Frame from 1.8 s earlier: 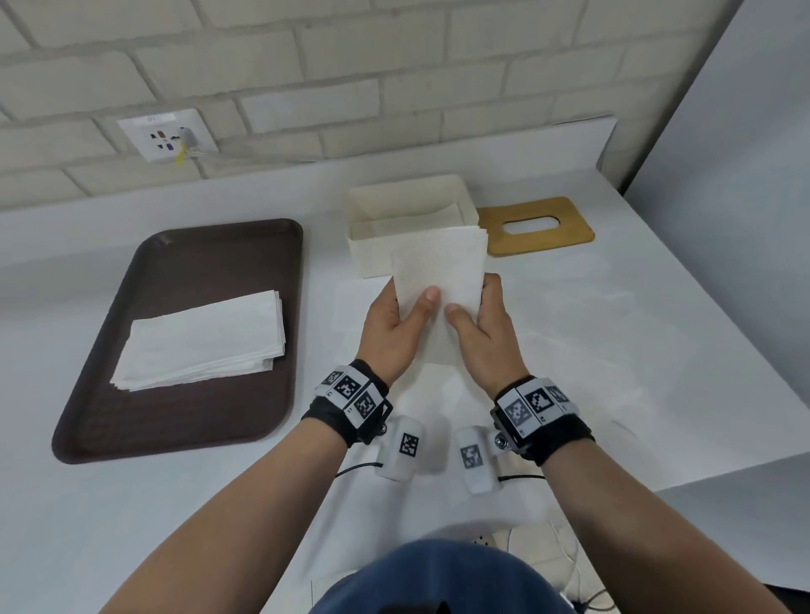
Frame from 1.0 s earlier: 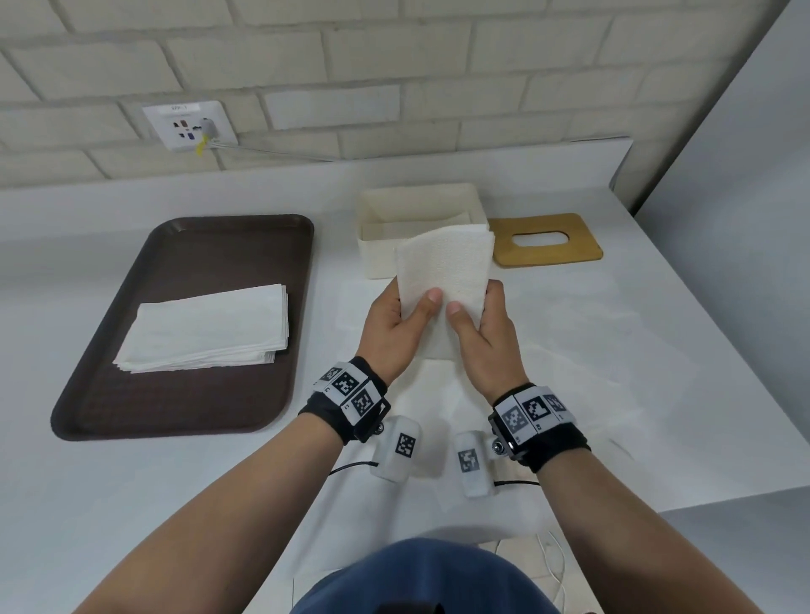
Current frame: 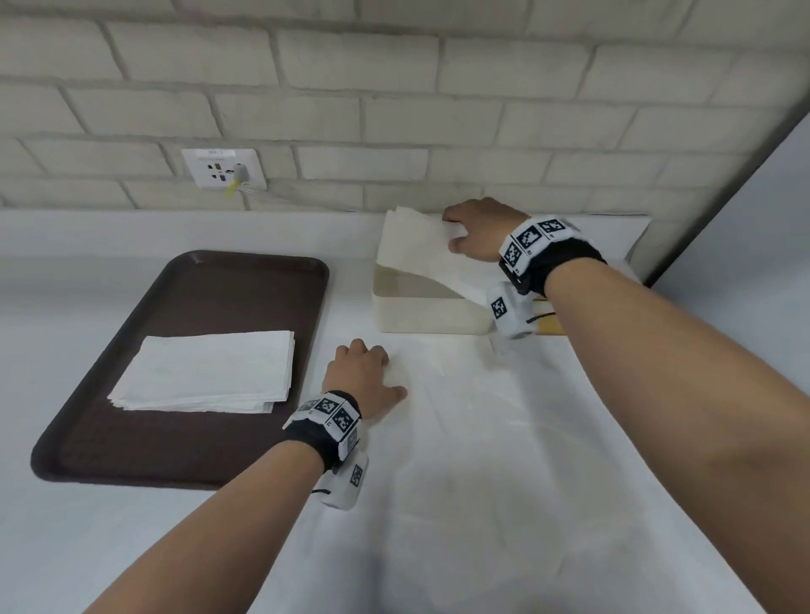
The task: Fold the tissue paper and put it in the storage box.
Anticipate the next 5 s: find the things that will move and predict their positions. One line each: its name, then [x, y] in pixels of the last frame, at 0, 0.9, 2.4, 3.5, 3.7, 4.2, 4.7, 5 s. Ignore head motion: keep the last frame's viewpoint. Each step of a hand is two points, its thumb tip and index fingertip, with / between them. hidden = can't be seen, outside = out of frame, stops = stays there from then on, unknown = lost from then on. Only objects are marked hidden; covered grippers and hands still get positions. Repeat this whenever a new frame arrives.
white tissue paper stack: [433, 253] [418, 277] [418, 279] [421, 287] [419, 285] hidden hidden hidden
white tissue paper stack: [418, 380] [419, 371] [398, 349] [423, 364] [416, 364] [397, 310] [426, 356] [362, 371]
left hand: [406, 386]/[383, 357] [402, 360]/[412, 338] [394, 324]/[399, 280] [420, 347]/[430, 309] [414, 341]/[425, 304] [391, 286]/[384, 232] [413, 320]/[392, 283] [364, 337]/[343, 304]
right hand: [450, 241]/[444, 228] [439, 274]/[435, 263] [443, 274]/[432, 265] [478, 293]/[476, 303] [478, 288]/[470, 302] [458, 291]/[446, 243] [498, 343]/[494, 338] [495, 425]/[508, 420]

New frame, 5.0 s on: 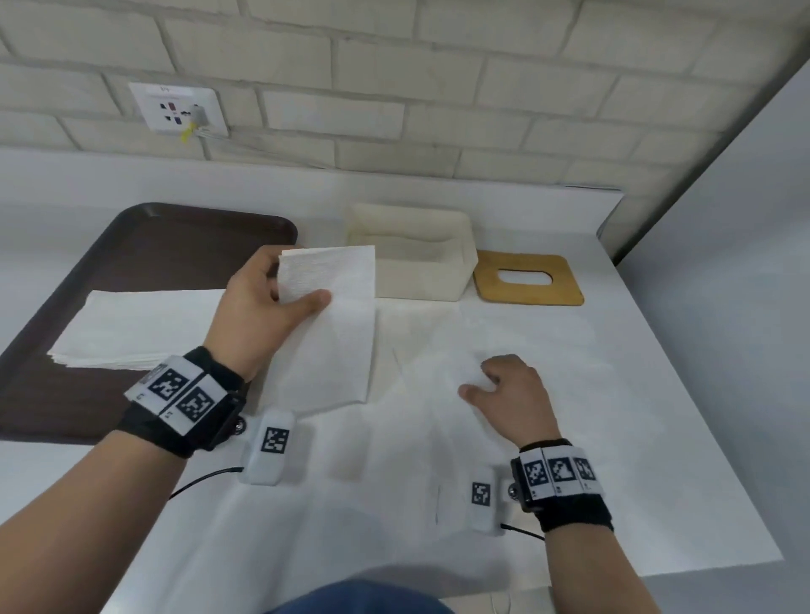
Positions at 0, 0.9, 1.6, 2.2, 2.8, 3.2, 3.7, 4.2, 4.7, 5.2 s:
white tissue paper stack: [325, 329] [308, 354] [396, 339] [383, 330] [383, 330] [401, 334] [403, 346] [371, 358] [354, 335] [336, 338]
white tissue paper sheet: [462, 386] [455, 375] [485, 298] [456, 306] [436, 301] [464, 291] hidden hidden hidden hidden
white tissue paper sheets: hidden hidden hidden hidden hidden hidden hidden hidden [484, 440] [486, 422]
left hand: [328, 294]/[307, 259] [307, 316]/[299, 293] [367, 293]/[375, 323] [365, 291]/[386, 288] [365, 278]/[397, 281] [381, 291]/[396, 282] [374, 295]/[400, 285] [356, 329]/[361, 303] [336, 309]/[341, 277] [320, 305]/[319, 276]
right hand: [460, 388]/[473, 384] [477, 351]/[478, 332] [477, 288]/[494, 270] [461, 290]/[476, 274] [435, 269]/[447, 259] [467, 268]/[473, 268] [416, 306]/[432, 298] [418, 320]/[411, 330] [501, 442]/[491, 397] [508, 378]/[509, 372]

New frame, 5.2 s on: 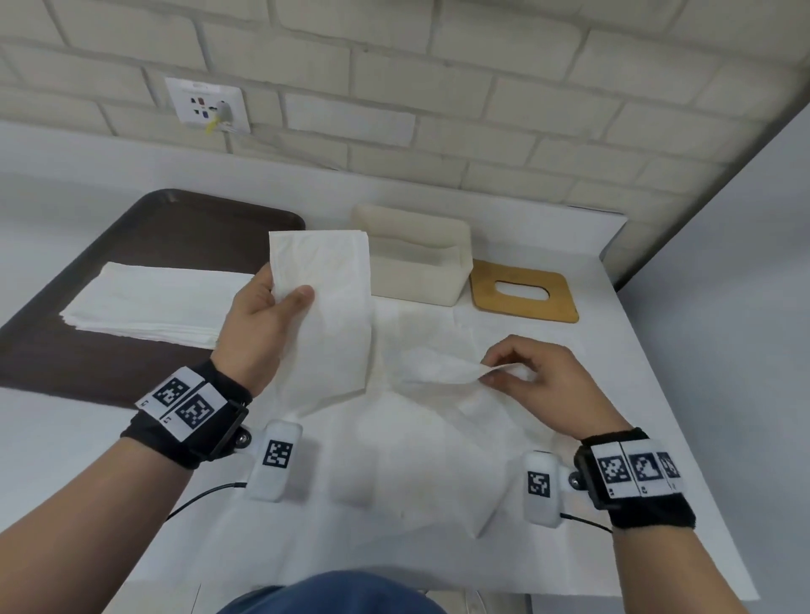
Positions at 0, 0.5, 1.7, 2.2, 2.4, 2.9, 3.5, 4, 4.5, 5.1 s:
white tissue paper stack: [323, 322] [353, 332] [353, 318] [367, 323] [369, 326] [376, 328] [382, 319] [386, 329] [367, 323] [397, 315]
white tissue paper sheets: [458, 418] [451, 331] [420, 349] hidden hidden hidden hidden hidden hidden hidden
left hand: [310, 289]/[312, 262] [333, 298]/[349, 286] [353, 300]/[344, 271] [355, 299]/[352, 267] [350, 294]/[353, 271] [346, 293]/[362, 281] [348, 293]/[371, 277] [349, 288]/[375, 281] [352, 287]/[373, 282] [386, 293]/[392, 270]
right hand: [484, 377]/[484, 371] [487, 317]/[476, 294] [452, 353]/[452, 361] [418, 310]/[421, 303] [413, 312]/[417, 304] [415, 315]/[419, 306] [419, 303]/[426, 298] [410, 300]/[417, 296] [445, 283]/[448, 277] [408, 314]/[446, 285]

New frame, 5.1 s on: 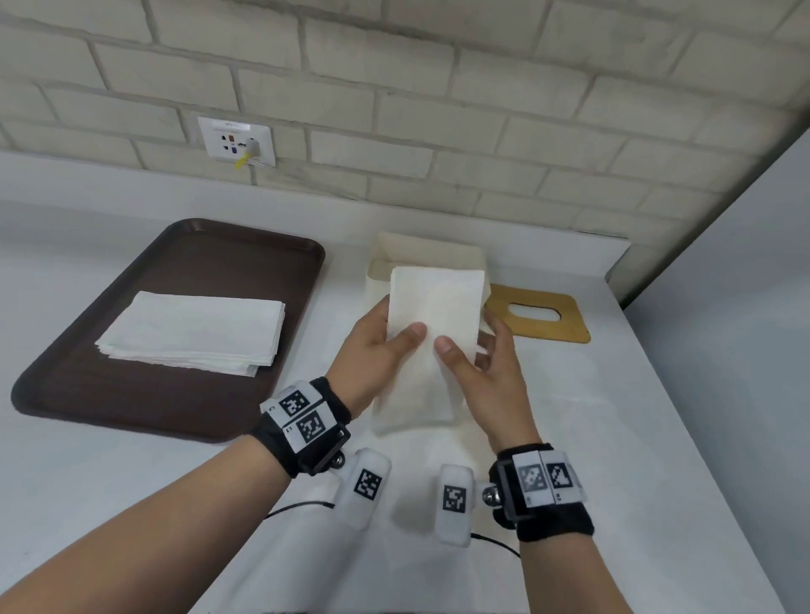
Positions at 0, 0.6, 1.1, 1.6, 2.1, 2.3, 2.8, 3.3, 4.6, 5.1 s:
white tissue paper stack: [430, 342] [456, 386] [466, 365] [472, 376] [512, 327] [512, 282] [466, 223] [409, 267] hidden hidden
white tissue paper stack: hidden hidden hidden hidden hidden hidden [409, 367] [409, 367] [409, 314] [410, 200]
left hand: [421, 322]/[424, 299] [448, 367]/[447, 345] [449, 348]/[455, 332] [452, 361]/[457, 344] [377, 364]/[374, 344] [395, 367]/[372, 328] [381, 365]/[376, 343] [375, 359]/[376, 351] [371, 291]/[383, 285] [359, 192]/[359, 170]
right hand: [441, 341]/[474, 312] [463, 395]/[481, 382] [468, 397]/[477, 383] [471, 394]/[491, 382] [525, 328]/[531, 322] [526, 283]/[531, 278] [480, 214]/[481, 213] [424, 266]/[418, 253] [469, 241]/[457, 238] [488, 308]/[464, 304]

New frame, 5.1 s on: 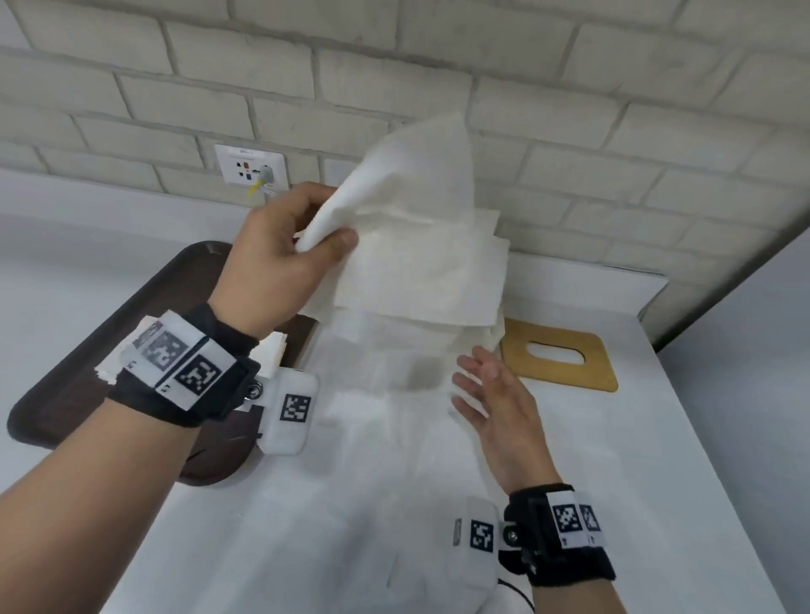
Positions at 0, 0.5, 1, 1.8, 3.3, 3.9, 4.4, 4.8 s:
white tissue paper stack: [411, 241] [439, 355] [438, 389] [397, 394] [390, 389] [373, 430] [365, 429] [375, 413]
left hand: [352, 234]/[353, 211] [379, 365]/[373, 347] [342, 385]/[335, 367] [323, 434]/[329, 375] [308, 353]/[346, 360] [316, 351]/[341, 366] [290, 339]/[342, 353] [313, 346]/[338, 352]
right hand: [491, 366]/[471, 350] [463, 361]/[471, 349] [469, 414]/[489, 398] [366, 408]/[389, 374] [373, 383]/[387, 378] [323, 419]/[336, 415] [335, 419]/[347, 438] [400, 423]/[397, 459]

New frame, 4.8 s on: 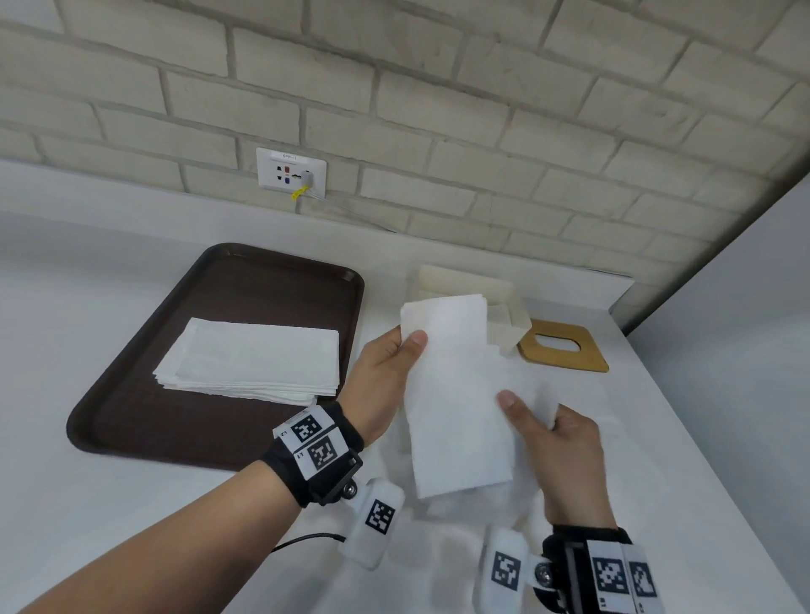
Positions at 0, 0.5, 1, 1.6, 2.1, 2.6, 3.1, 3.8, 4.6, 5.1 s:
white tissue paper stack: [456, 395] [478, 379] [468, 401] [464, 405] [445, 383] [453, 386] [435, 372] [400, 342] [466, 416] [467, 390]
white tissue paper sheets: hidden hidden hidden hidden [562, 474] [567, 490] [562, 403] [609, 385] [546, 400] [515, 392]
left hand: [417, 336]/[439, 339] [433, 339]/[456, 344] [450, 361]/[464, 362] [452, 374]/[460, 372] [435, 362]/[442, 354] [442, 362]/[450, 357] [427, 351]/[423, 349] [386, 320]/[395, 319] [485, 365]/[493, 379] [477, 373]/[486, 388]
right hand: [509, 394]/[510, 424] [499, 383]/[507, 347] [466, 373]/[506, 345] [490, 419]/[481, 422] [591, 513]/[576, 464] [601, 478]/[585, 470] [612, 387]/[600, 382] [655, 335]/[654, 330] [562, 338]/[551, 338] [527, 327]/[524, 323]

